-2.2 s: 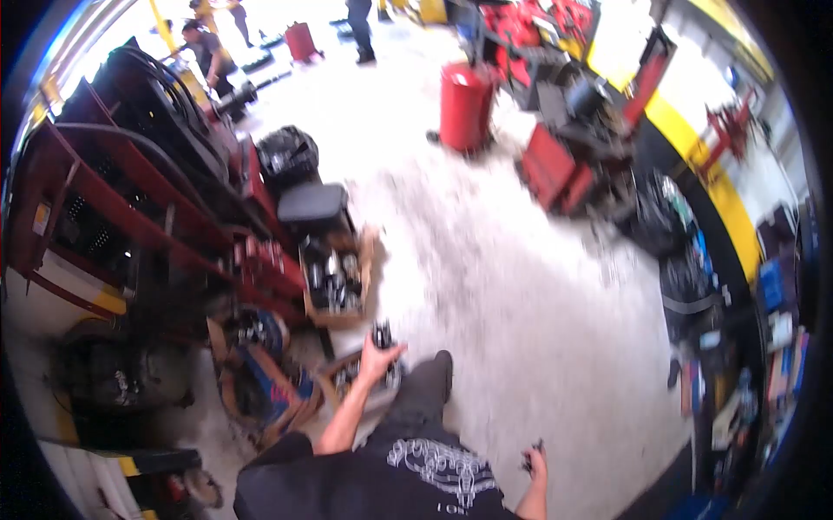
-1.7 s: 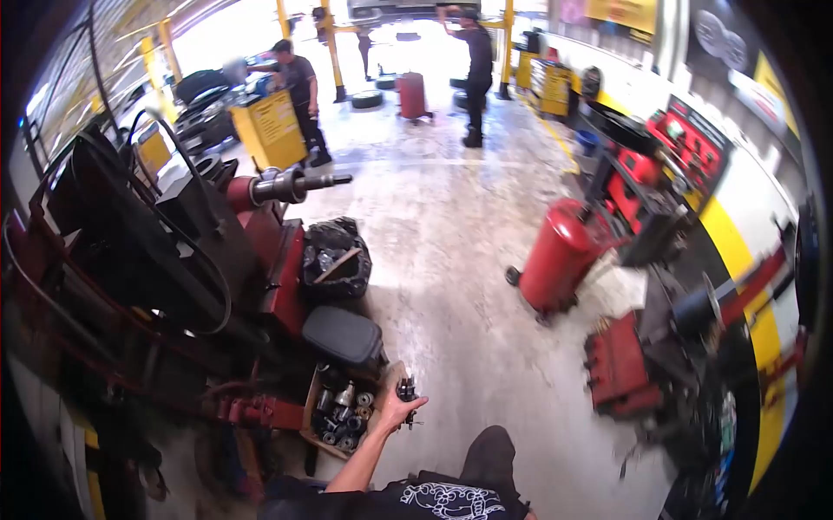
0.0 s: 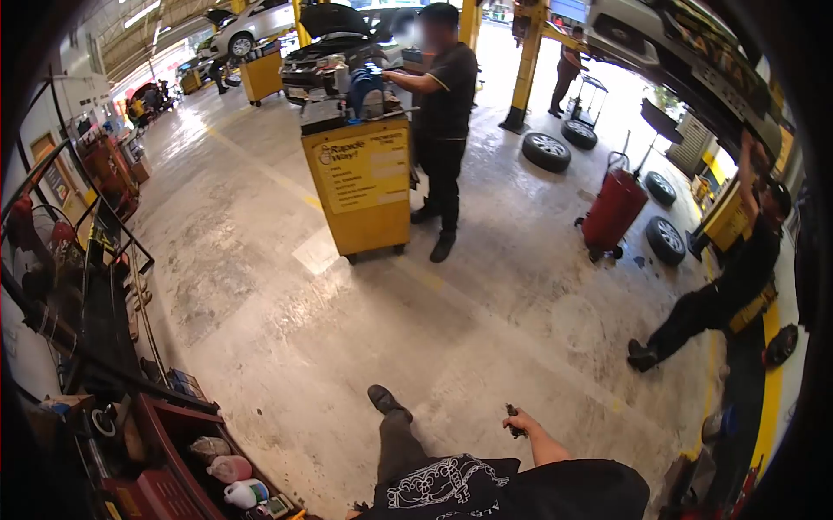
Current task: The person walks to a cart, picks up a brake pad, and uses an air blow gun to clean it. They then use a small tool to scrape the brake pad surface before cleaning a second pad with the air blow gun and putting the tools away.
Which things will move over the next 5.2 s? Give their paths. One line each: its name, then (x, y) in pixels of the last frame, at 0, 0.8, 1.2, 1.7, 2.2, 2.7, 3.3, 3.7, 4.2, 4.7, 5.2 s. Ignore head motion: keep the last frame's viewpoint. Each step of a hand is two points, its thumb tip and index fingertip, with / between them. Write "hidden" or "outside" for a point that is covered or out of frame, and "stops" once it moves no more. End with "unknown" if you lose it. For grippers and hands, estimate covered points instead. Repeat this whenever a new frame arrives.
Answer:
dark brake pad with metal clip: hidden (240, 309) (230, 184) (315, 85) (339, 95) (333, 79) (357, 69) (370, 65) (420, 55) (448, 57) (450, 62)
pair of dark brake pads: (514, 420) (323, 247) (282, 136) (328, 99) (338, 110) (322, 86) (370, 75) (390, 69) (426, 65) (449, 71) (444, 70)
left hand: (372, 506)/(357, 507) (249, 308)/(237, 312) (236, 184)/(229, 184) (310, 91)/(314, 83) (333, 100)/(341, 94) (328, 76)/(334, 84) (360, 67)/(359, 71) (375, 64)/(373, 67) (421, 54)/(421, 57) (445, 56)/(449, 60) (447, 59)/(451, 65)
right hand: (502, 427)/(510, 417) (310, 236)/(316, 233) (269, 125)/(277, 120) (315, 94)/(325, 89) (325, 101)/(335, 95) (318, 79)/(328, 75) (365, 64)/(371, 64) (387, 59)/(392, 59) (422, 55)/(429, 57) (452, 60)/(454, 65) (449, 59)/(449, 61)

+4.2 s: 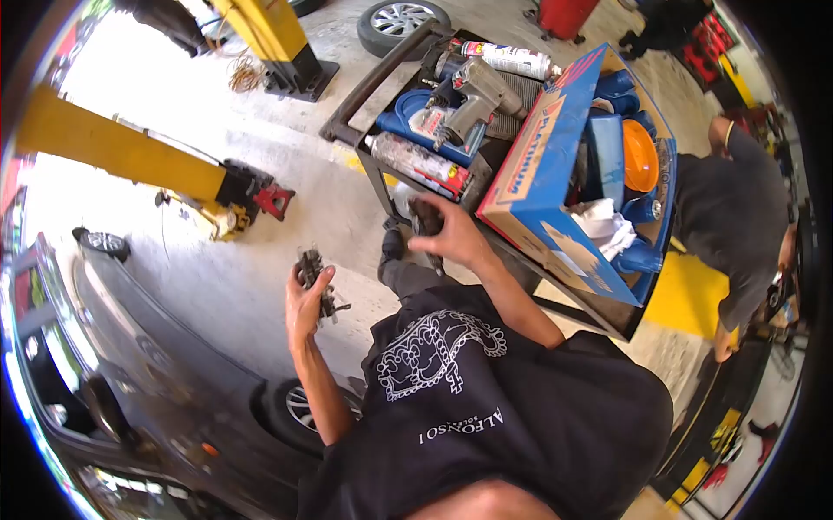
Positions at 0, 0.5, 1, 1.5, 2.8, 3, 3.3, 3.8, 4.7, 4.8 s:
dark brake pad with metal clip: (312, 278) (349, 118) (397, 113) (403, 112) (442, 120) (428, 121) stops
pair of dark brake pads: (426, 224) (407, 117) (437, 117) (473, 135) (458, 149) (452, 140) (453, 126) (450, 128) stops
left hand: (330, 269)/(316, 267) (364, 119)/(357, 115) (388, 115)/(400, 108) (394, 119)/(400, 104) (426, 133)/(436, 99) (417, 70)/(415, 72) (422, 65)/(425, 63) (436, 89)/(432, 90) (447, 101)/(438, 91) (443, 102)/(434, 92)
right hand: (413, 247)/(418, 200) (397, 91)/(412, 94) (438, 96)/(441, 101) (447, 122)/(468, 128) (423, 148)/(471, 135) (428, 136)/(475, 131) (439, 106)/(461, 108) (466, 95)/(488, 65) stops

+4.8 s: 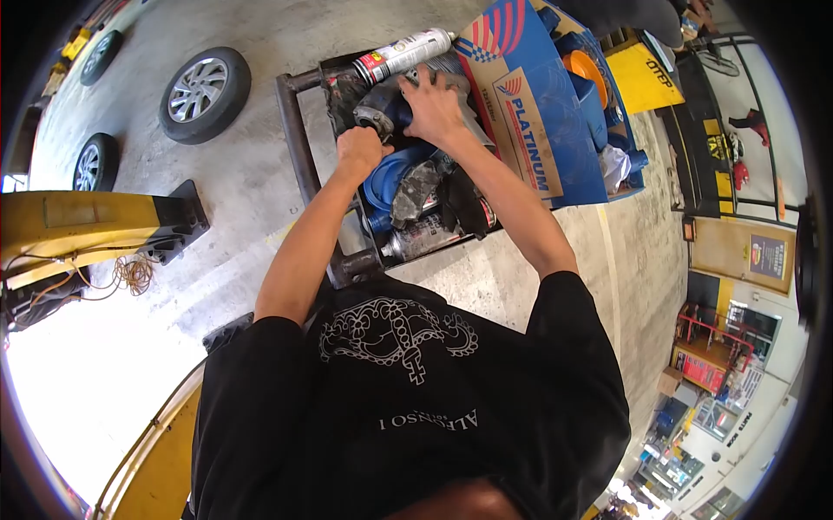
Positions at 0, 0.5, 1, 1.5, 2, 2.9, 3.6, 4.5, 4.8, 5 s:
silver air blow gun: hidden hidden hidden (395, 134) (368, 154) (256, 191) (86, 249) (77, 251) (43, 293) (26, 303)
orange air hose: (133, 273) (133, 273) (133, 273) (133, 273) (133, 273) (133, 273) (133, 273) (133, 273) (42, 350) (32, 376)
dark blue and grey impact wrench: (384, 108) (381, 109) (381, 104) (382, 103) (384, 109) (368, 123) stops
left hand: (391, 152)/(368, 147) (394, 149)/(368, 148) (381, 154)/(370, 147) (374, 161)/(359, 146) (363, 166)/(330, 168) (247, 215)/(272, 232) (69, 355)/(69, 318) unknown
right hand: (411, 129)/(404, 81) (410, 127)/(402, 76) (409, 121)/(404, 73) (412, 122)/(403, 73) (412, 124)/(401, 77) (345, 121)/(355, 104) (77, 243)/(81, 246) (79, 260)/(80, 252) (41, 297)/(39, 288) (16, 295)/(18, 291)

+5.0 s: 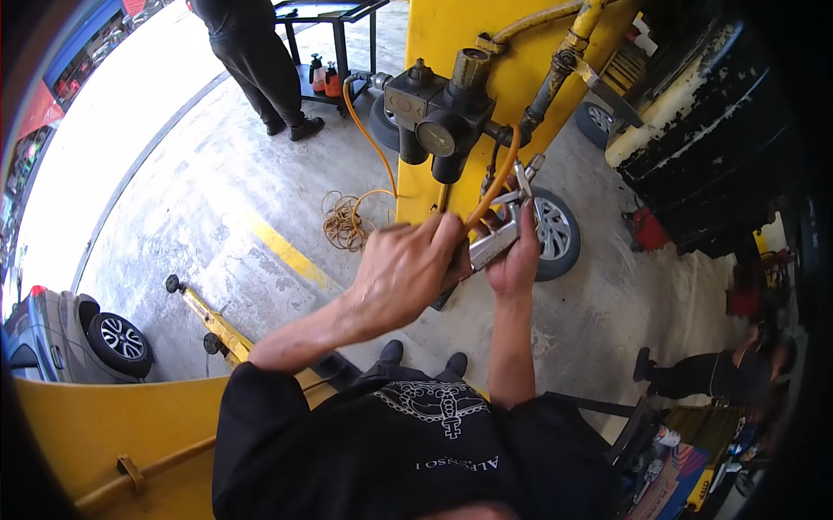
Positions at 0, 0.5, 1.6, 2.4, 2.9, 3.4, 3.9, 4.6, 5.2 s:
silver air blow gun: (505, 224) (504, 271) (673, 438) (678, 450) (641, 417) (586, 438) (577, 477) (540, 467) (545, 499)
orange air hose: (346, 225) (341, 213) (505, 330) (541, 356) (451, 276) (484, 310) (522, 371) (523, 505) hidden
left hand: (453, 247)/(443, 245) (426, 198)/(465, 200) (592, 426)/(594, 415) (606, 449)/(611, 435) (587, 430)/(591, 414) (562, 62)/(597, 52) (654, 164)/(652, 133) (557, 428)/(551, 431) (614, 507)/(634, 489)
right hand: (533, 204)/(509, 183) (464, 286)/(476, 249) (695, 450)/(698, 411) (701, 460)/(697, 425) (647, 415)/(654, 395) (586, 432)/(584, 434) (579, 472)/(577, 474) (535, 467)/(538, 468) (538, 504)/(542, 499)

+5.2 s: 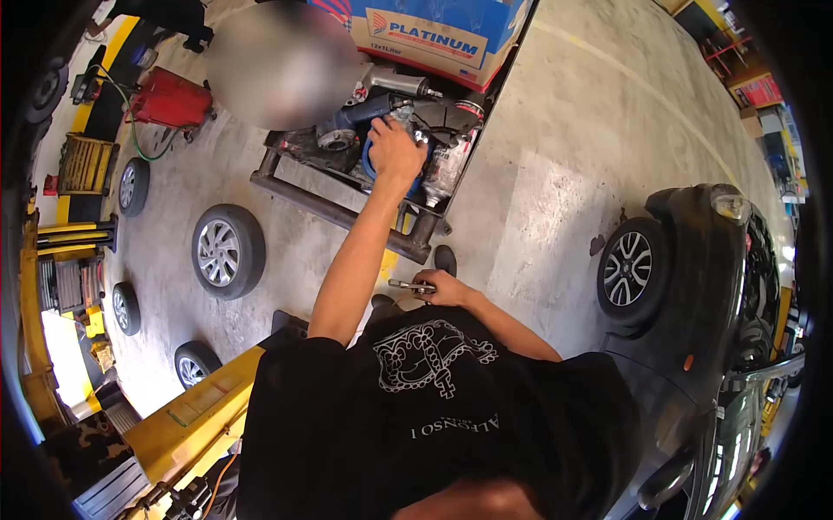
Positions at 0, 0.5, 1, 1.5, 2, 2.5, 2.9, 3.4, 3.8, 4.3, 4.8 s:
dark brake pad with metal clip: (406, 127) (341, 157) (299, 313) (286, 343) (281, 334) (286, 333) (286, 336) (291, 337) (295, 343) stops
silver air blow gun: (414, 286) (402, 288) (302, 308) (287, 341) (291, 337) (289, 343) (300, 349) (300, 347) (276, 339) (286, 348) (291, 340)
left hand: (424, 144)/(383, 119) (325, 153)/(341, 140) (275, 311)/(290, 298) (265, 342)/(278, 333) (257, 337)/(269, 322) (264, 339)/(276, 323) (265, 345)/(273, 329) (270, 346)/(277, 329) (271, 351)/(284, 333) (270, 356)/(280, 339) (270, 352)/(274, 336)
right hand: (421, 297)/(417, 286) (402, 300)/(404, 286) (307, 318)/(317, 306) (292, 344)/(295, 332) (303, 341)/(301, 332) (302, 345)/(302, 336) (309, 349)/(309, 340) (310, 347)/(311, 340) (286, 340)/(289, 328) (296, 344)/(298, 337) (301, 341)/(298, 330)

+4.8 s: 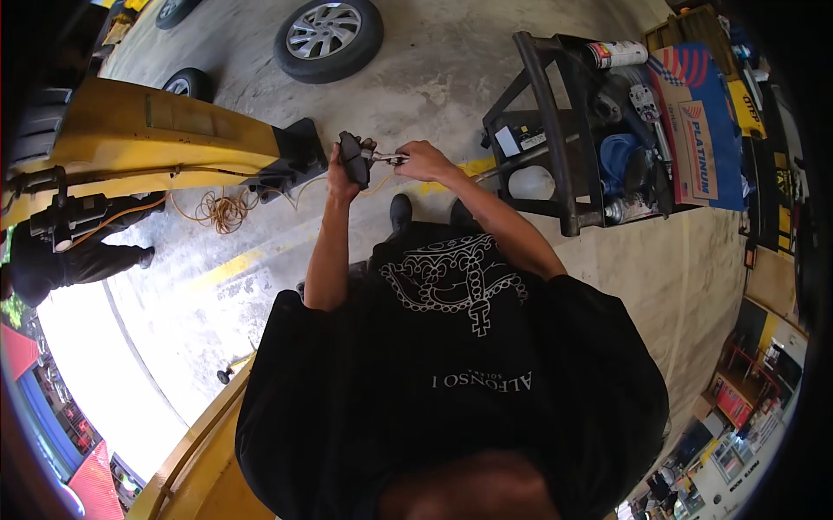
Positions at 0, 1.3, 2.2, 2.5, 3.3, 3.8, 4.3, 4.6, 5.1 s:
dark brake pad with metal clip: (354, 159) (379, 149) (382, 136) (383, 138) (387, 139) (378, 138) (367, 142) (377, 146) (380, 147)
silver air blow gun: (384, 157) (403, 143) (428, 113) (412, 134) (408, 128) (403, 141) (400, 153) (411, 148) (421, 154)
left hand: (334, 143)/(356, 136) (386, 161)/(374, 137) (394, 150)/(377, 128) (395, 148)/(378, 127) (391, 152)/(381, 127) (385, 151)/(372, 127) (382, 133)/(352, 141) (386, 133)/(354, 148) (387, 132)/(359, 144)
right hand: (398, 170)/(398, 157) (414, 157)/(414, 154) (427, 118)/(416, 111) (416, 141)/(413, 136) (407, 128)/(418, 136) (403, 140)/(415, 143) (402, 157)/(415, 157) (411, 156)/(423, 156) (420, 160)/(431, 161)

